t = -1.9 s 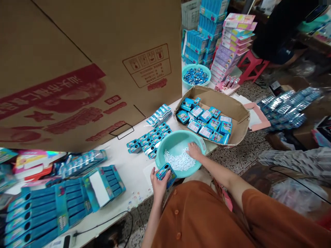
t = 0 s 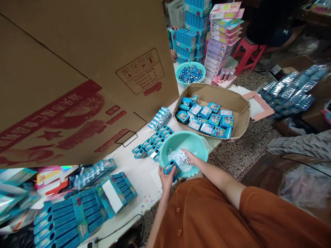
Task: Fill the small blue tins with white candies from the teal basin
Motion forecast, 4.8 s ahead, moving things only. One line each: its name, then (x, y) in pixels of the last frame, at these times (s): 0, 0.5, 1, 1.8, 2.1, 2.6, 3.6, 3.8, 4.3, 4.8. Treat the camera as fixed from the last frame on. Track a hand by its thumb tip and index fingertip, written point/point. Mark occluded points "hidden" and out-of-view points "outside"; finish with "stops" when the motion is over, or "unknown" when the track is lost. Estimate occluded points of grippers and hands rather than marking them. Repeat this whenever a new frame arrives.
handful of white candies: (184, 157) (187, 150) (185, 149) (182, 151) (180, 154) (179, 155) (178, 155) (178, 156) hidden hidden
right hand: (181, 149)/(179, 154) (185, 141)/(182, 147) (183, 140)/(185, 145) (180, 143)/(181, 147) (178, 146)/(180, 150) (177, 147)/(181, 152) (176, 146)/(176, 153) (175, 146)/(176, 154) (176, 145)/(176, 153) (179, 149)/(176, 154)

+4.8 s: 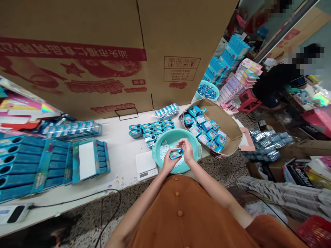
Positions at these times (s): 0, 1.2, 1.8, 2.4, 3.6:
small blue tin: (176, 154) (158, 154) (160, 149) (153, 165) (161, 158)
left hand: (181, 159)/(177, 153) (163, 156)/(157, 151) (164, 153)/(158, 147) (159, 166)/(150, 163) (165, 157)/(161, 154)
right hand: (186, 141)/(180, 144) (182, 167)/(183, 163) (187, 163)/(187, 160) (185, 162)/(184, 159) (179, 170)/(179, 163)

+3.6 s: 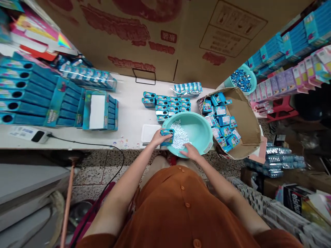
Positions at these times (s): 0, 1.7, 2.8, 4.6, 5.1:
small blue tin: (167, 136) (169, 145) (164, 137) hidden (173, 134)
teal basin of white candies: (187, 134) (194, 136) stops
left hand: (172, 136)/(169, 132) (174, 142)/(169, 140) (168, 133)/(168, 132) unknown
right hand: (180, 152)/(182, 146) (180, 136)/(174, 137) (184, 135)/(182, 135) unknown

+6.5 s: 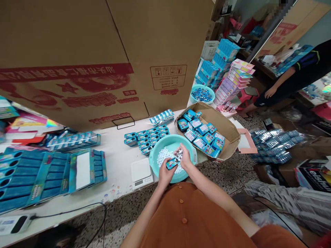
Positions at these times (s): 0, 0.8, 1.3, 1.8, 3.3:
left hand: (177, 165)/(172, 159) (179, 164)/(174, 159) (191, 148)/(188, 145) (192, 150)/(193, 147) (174, 162)/(167, 157)
right hand: (181, 144)/(179, 150) (180, 145)/(178, 150) (177, 145)/(175, 151) (177, 145)/(176, 149) (179, 156)/(178, 160)

